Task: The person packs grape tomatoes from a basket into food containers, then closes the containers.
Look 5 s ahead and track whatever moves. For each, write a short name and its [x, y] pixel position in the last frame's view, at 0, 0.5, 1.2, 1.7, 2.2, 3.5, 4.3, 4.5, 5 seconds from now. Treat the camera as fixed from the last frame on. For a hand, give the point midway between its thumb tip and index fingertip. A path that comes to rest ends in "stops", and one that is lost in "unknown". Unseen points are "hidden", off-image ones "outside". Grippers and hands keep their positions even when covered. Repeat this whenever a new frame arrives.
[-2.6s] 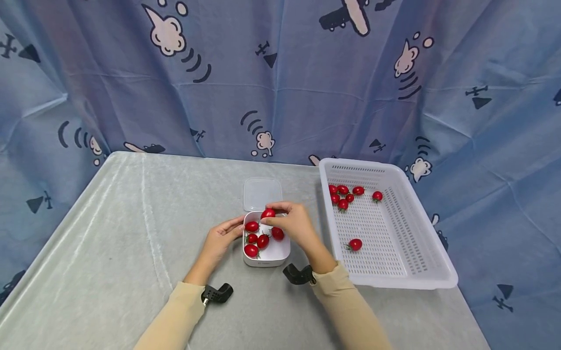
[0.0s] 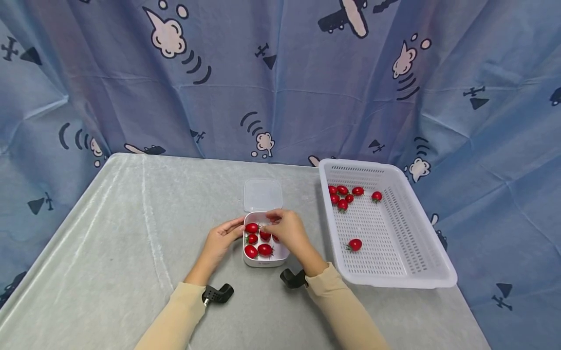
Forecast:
right hand: [273, 222] [295, 201] [334, 188] [346, 187] [355, 180] [359, 185] [356, 192] [355, 193] [353, 196]

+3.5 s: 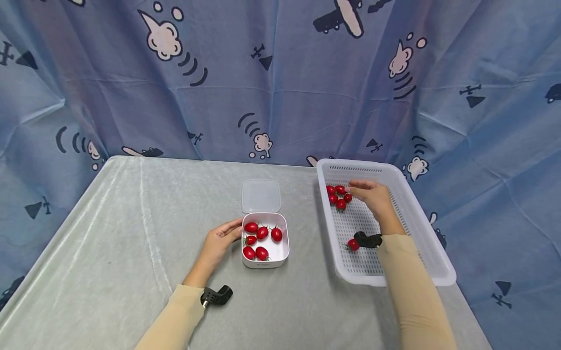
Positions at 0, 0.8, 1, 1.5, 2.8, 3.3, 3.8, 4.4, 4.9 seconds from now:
red grape tomato: [341, 204] [341, 204] [341, 204] [341, 205] [344, 189] [340, 182] [333, 183] [326, 184] [314, 186]
right hand: [357, 185] [354, 191] [353, 192] [352, 196] [353, 186] [350, 179] [342, 182] [336, 181] [324, 186]

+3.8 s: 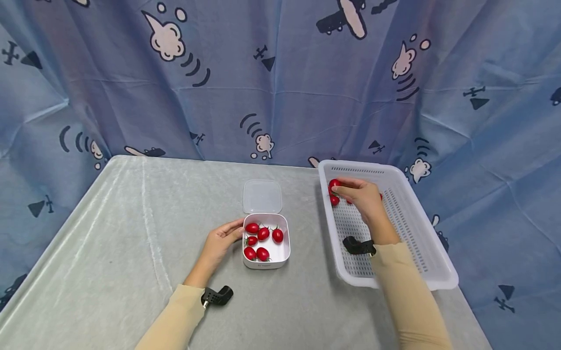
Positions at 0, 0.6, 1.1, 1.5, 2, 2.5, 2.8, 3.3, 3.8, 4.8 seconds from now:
red grape tomato: [335, 185] [328, 186] [317, 188] [305, 196] [295, 202] [286, 204] [278, 210] [270, 219] [263, 231] [261, 238]
right hand: [344, 183] [338, 182] [326, 187] [315, 193] [305, 199] [295, 202] [287, 207] [279, 218] [271, 230] [267, 239]

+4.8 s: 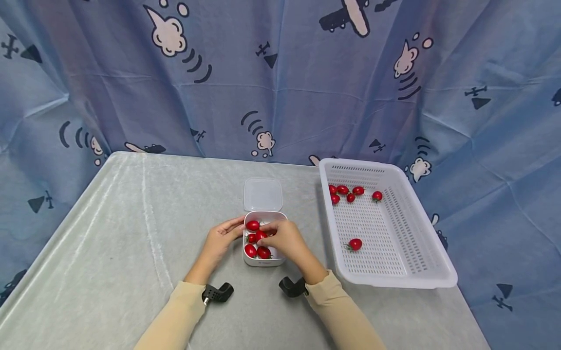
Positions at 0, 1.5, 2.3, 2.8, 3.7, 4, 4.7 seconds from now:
right hand: [268, 236] [341, 216] [366, 221] [367, 230] [363, 239] stops

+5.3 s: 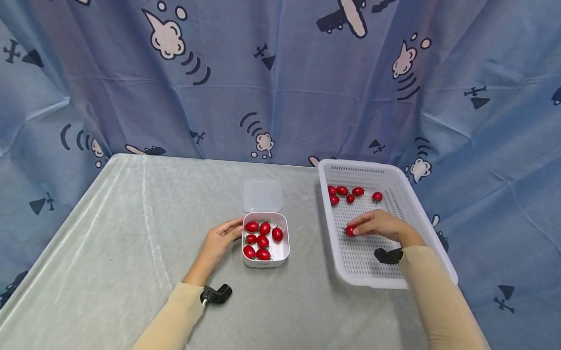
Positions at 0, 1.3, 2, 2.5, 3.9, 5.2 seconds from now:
red grape tomato: [351, 230] [333, 202] [309, 207] [292, 211] [262, 229] [259, 231]
right hand: [358, 228] [345, 200] [318, 205] [303, 209] [270, 228] [267, 230]

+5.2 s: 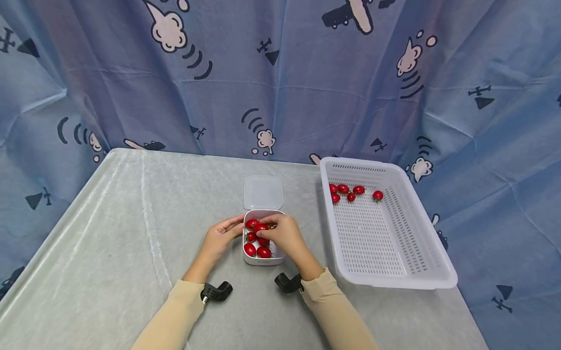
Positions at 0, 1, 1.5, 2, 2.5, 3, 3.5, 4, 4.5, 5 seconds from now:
right hand: [268, 228] [273, 226] [286, 213] [321, 190] [342, 175] [349, 169] [353, 174] [351, 183] [350, 189] [346, 192]

